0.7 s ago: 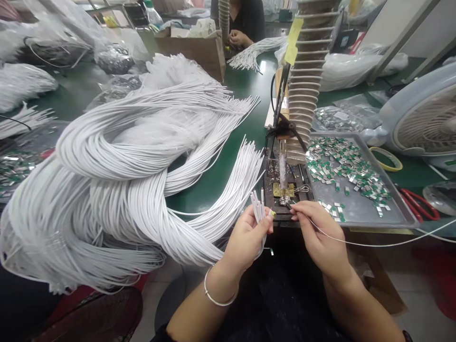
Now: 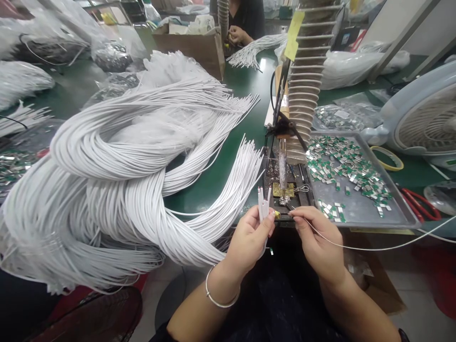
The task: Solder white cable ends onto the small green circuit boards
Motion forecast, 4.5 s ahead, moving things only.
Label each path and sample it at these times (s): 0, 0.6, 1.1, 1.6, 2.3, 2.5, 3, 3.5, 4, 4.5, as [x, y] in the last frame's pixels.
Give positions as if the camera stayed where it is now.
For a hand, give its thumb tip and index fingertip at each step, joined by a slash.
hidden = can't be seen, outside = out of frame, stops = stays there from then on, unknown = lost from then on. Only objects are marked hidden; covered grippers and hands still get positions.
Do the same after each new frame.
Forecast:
handful of white cables: [264, 206] [268, 210] [267, 209] [267, 202] [269, 197] [269, 197] [268, 198] [268, 202] [268, 206] [268, 201]
small green circuit board: [290, 213] [286, 212] [284, 211] [285, 204] [287, 199] [287, 199] [288, 200] [286, 204] [284, 209] [285, 203]
left hand: [277, 212]/[275, 216] [289, 213]/[282, 213] [284, 213]/[281, 211] [278, 207]/[279, 205] [280, 202]/[281, 202] [280, 204]/[281, 202] [280, 203]/[281, 201] [280, 208]/[281, 206] [281, 213]/[282, 216] [281, 210]/[282, 212]

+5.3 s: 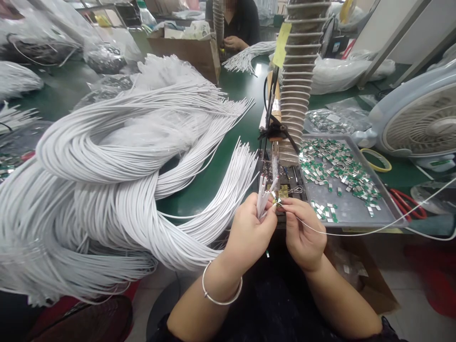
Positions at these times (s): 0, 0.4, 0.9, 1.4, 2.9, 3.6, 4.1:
handful of white cables: [262, 198] [262, 197] [260, 201] [260, 201] [254, 211] [271, 222] [269, 218]
long silver solder wire: [313, 229] [312, 228] [312, 230] [314, 228] [319, 239] [322, 246] [319, 241]
small green circuit board: [278, 200] [277, 199] [276, 201] [278, 205] [286, 219] [282, 225] [283, 226]
left hand: [276, 207]/[275, 206] [273, 206]/[274, 205] [271, 207]/[273, 209] [273, 204]/[275, 210] [265, 214]/[271, 218] [280, 228]/[285, 232] [282, 225]/[282, 230]
right hand: [289, 214]/[280, 210] [288, 213]/[279, 208] [287, 215]/[279, 210] [288, 214]/[280, 211] [293, 226]/[285, 222] [288, 228]/[285, 232] [289, 226]/[283, 227]

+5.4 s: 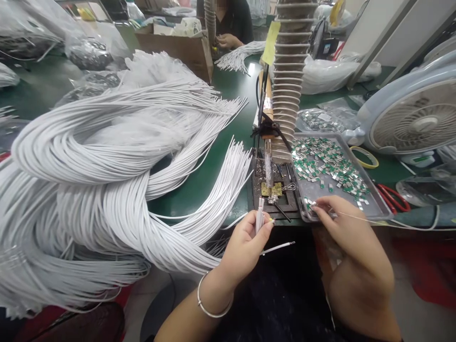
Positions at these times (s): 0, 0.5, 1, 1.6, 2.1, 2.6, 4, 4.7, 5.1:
handful of white cables: [259, 217] [256, 210] [253, 209] [253, 209] [253, 209] [257, 206] [254, 201] stops
long silver solder wire: [354, 218] [348, 210] [349, 208] [347, 205] [349, 206] [312, 225] [308, 230] stops
small green circuit board: [293, 243] [288, 232] [287, 230] [287, 231] [286, 231] hidden hidden hidden hidden
small green circuit board: hidden [310, 205] [310, 205] [309, 205] [315, 191] [276, 206] [274, 199] stops
left hand: [271, 222]/[270, 226] [267, 212]/[267, 217] [265, 211]/[265, 213] [264, 211]/[264, 214] [265, 211]/[265, 214] [271, 208]/[268, 209] [270, 203]/[268, 202] [269, 201]/[268, 199] [268, 200]/[268, 198]
right hand: [316, 205]/[314, 206] [314, 200]/[312, 199] [318, 194]/[313, 192] [311, 196]/[312, 192] [320, 193]/[313, 191] [286, 209]/[282, 208] [285, 215]/[276, 208] [283, 212]/[275, 205] [282, 212]/[274, 205]

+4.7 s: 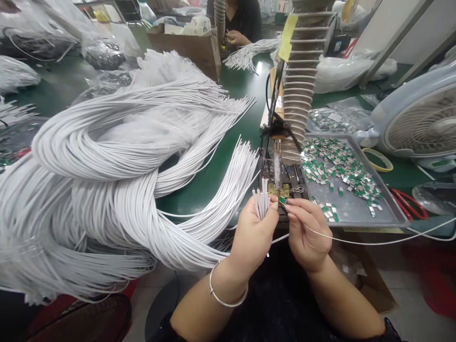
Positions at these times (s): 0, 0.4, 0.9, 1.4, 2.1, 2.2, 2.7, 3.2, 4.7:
handful of white cables: [261, 199] [261, 200] [261, 202] [259, 206] [261, 199] [261, 198] [261, 198] [259, 206] [251, 221]
long silver solder wire: [318, 233] [318, 234] [317, 234] [313, 233] [315, 226] [315, 226] [314, 226] [314, 230] [370, 181]
small green circuit board: [282, 199] [282, 200] [281, 202] [279, 208] [279, 199] [279, 198] [279, 198] [277, 202] [289, 230]
heap of small green circuit boards: [338, 167] [338, 167] [338, 167] [338, 167] [338, 167] [338, 167] [338, 167] [338, 167] [332, 175]
left hand: [277, 203]/[276, 201] [276, 202]/[276, 199] [278, 204]/[274, 202] [277, 211]/[278, 216] [276, 205]/[275, 207] [275, 204]/[275, 206] [275, 204]/[275, 206] [274, 208]/[272, 211] [265, 219]/[267, 227]
right hand: [292, 215]/[284, 208] [290, 214]/[282, 207] [292, 216]/[285, 206] [290, 214]/[280, 209] [290, 212]/[283, 207] [290, 211]/[282, 206] [288, 210]/[280, 206] [288, 217]/[279, 211] [322, 167]/[310, 164]

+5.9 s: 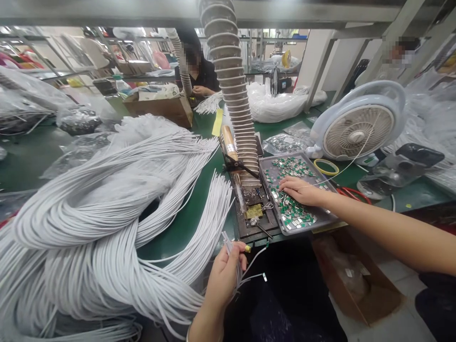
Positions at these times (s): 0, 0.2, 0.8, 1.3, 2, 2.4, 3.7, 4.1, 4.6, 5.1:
handful of white cables: [229, 247] [228, 247] [234, 238] [236, 235] [240, 237] [243, 235] [240, 233] [238, 231] stops
long silver solder wire: [321, 183] [328, 190] [337, 215] [321, 220] [292, 242] [288, 240] [282, 247] [280, 245] stops
small green circuit board: hidden hidden hidden [291, 216] [264, 232] [260, 229] [253, 226] [252, 223] stops
left hand: [241, 242]/[243, 250] [239, 243]/[243, 249] [245, 237]/[248, 240] [246, 233]/[246, 236] [250, 232]/[252, 237] [254, 232]/[252, 234] [250, 231]/[250, 232] [250, 228]/[250, 228] [249, 225]/[248, 225] [248, 225]/[247, 224]
right hand: [283, 189]/[278, 193] [290, 196]/[284, 200] [311, 205]/[305, 208] [295, 213]/[291, 215] [269, 235]/[264, 236] [266, 234]/[261, 230] [266, 239]/[255, 236] [264, 236]/[252, 232] stops

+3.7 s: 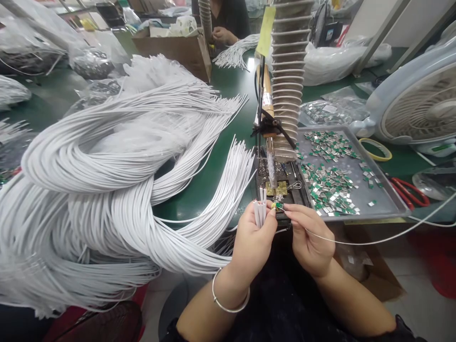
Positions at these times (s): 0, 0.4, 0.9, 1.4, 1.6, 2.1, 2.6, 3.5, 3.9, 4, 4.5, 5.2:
long silver solder wire: [316, 236] [315, 233] [313, 232] [314, 231] [314, 231] [312, 232] [312, 229] [314, 230] [311, 232] [310, 233] [311, 223] [312, 220]
small green circuit board: [279, 204] [279, 201] [278, 199] [279, 199] [279, 199] [276, 201] [278, 198] [277, 202] [275, 212] [274, 212] [274, 203] [275, 197]
left hand: [273, 209]/[272, 209] [275, 205]/[273, 205] [275, 203]/[272, 202] [273, 202]/[272, 201] [274, 202]/[272, 201] [271, 206]/[271, 206] [276, 201]/[272, 202] [272, 206]/[272, 208] [270, 213]/[269, 219] [270, 213]/[269, 219] [272, 209]/[270, 215] [272, 202]/[272, 205]
right hand: [294, 222]/[284, 217] [292, 218]/[281, 211] [291, 216]/[280, 208] [290, 215]/[281, 207] [289, 215]/[280, 207] [289, 217]/[279, 210] [287, 213]/[278, 205] [291, 217]/[283, 206] [283, 214]/[275, 214] [284, 215]/[275, 214] [290, 215]/[281, 210] [287, 210]/[279, 205]

